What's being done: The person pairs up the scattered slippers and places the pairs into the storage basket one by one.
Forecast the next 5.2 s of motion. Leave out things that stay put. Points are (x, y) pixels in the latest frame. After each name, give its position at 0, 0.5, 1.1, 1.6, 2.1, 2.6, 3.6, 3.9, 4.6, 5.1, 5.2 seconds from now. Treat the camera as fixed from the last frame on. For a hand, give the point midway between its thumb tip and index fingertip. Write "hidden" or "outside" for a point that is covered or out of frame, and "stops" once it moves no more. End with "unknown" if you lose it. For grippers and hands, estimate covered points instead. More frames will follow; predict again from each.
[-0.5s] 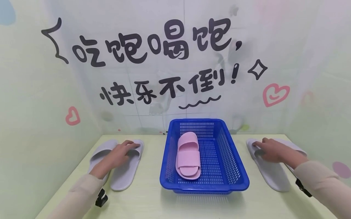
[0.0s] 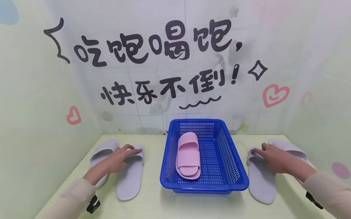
light gray ribbed slipper: (131, 172) (132, 177) (137, 179) (138, 181) (136, 177) (136, 159) (171, 137) (175, 134) (177, 138) stops
light gray ribbed slipper: (261, 175) (259, 181) (255, 183) (254, 183) (261, 179) (272, 151) (233, 132) (231, 135) (228, 138) stops
left hand: (128, 157) (126, 160) (128, 162) (132, 167) (127, 160) (128, 150) (153, 138) (157, 136) (161, 139) stops
right hand: (254, 158) (258, 165) (255, 171) (257, 174) (263, 166) (278, 145) (245, 134) (242, 136) (238, 139) stops

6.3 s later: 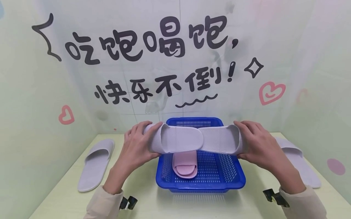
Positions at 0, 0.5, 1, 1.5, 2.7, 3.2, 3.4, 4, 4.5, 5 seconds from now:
light gray ribbed slipper: (174, 139) (176, 139) (177, 139) (178, 140) (182, 142) (183, 142) (184, 142) (185, 142) (186, 143) (188, 143)
light gray ribbed slipper: (221, 139) (221, 139) (220, 140) (219, 141) (218, 141) (217, 141) (217, 142) stops
left hand: (156, 140) (157, 140) (160, 140) (161, 141) (165, 142) (166, 143) (166, 143) (168, 144) stops
right hand: (230, 141) (230, 141) (229, 141) (229, 141) (226, 143) (226, 143) (225, 144) (224, 143) stops

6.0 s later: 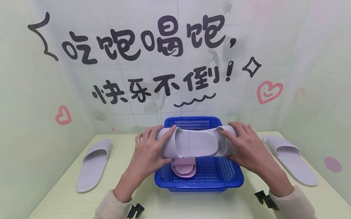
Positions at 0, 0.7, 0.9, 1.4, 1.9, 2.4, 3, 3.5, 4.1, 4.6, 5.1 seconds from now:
light gray ribbed slipper: (188, 143) (189, 143) (190, 143) (190, 143) (191, 144) (192, 144) (194, 145) (195, 145) stops
left hand: (170, 144) (171, 145) (171, 145) (172, 145) (173, 145) (173, 145) (174, 146) (173, 146) (174, 147) (175, 147) (177, 148)

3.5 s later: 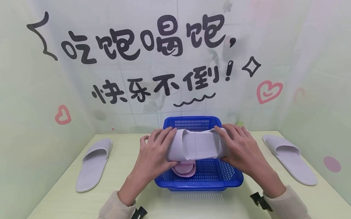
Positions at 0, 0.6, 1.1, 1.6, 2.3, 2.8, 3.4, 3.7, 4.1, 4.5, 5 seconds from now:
left hand: (173, 146) (173, 147) (174, 147) (177, 148) (178, 148) (178, 148) stops

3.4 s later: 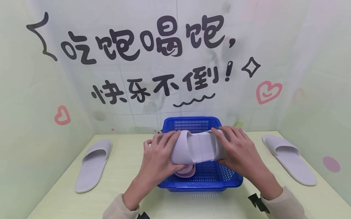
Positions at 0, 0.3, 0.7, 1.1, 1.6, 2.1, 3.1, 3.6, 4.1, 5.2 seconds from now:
right hand: (209, 147) (208, 147) (208, 148) (208, 148) (207, 149) (207, 150) (206, 151) (206, 151) (204, 151) (203, 152)

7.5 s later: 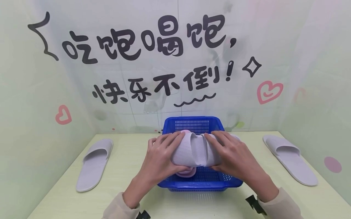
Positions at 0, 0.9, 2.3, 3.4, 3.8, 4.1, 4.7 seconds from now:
right hand: (203, 152) (202, 153) (201, 154) (200, 156) (199, 156) (198, 162) (200, 156)

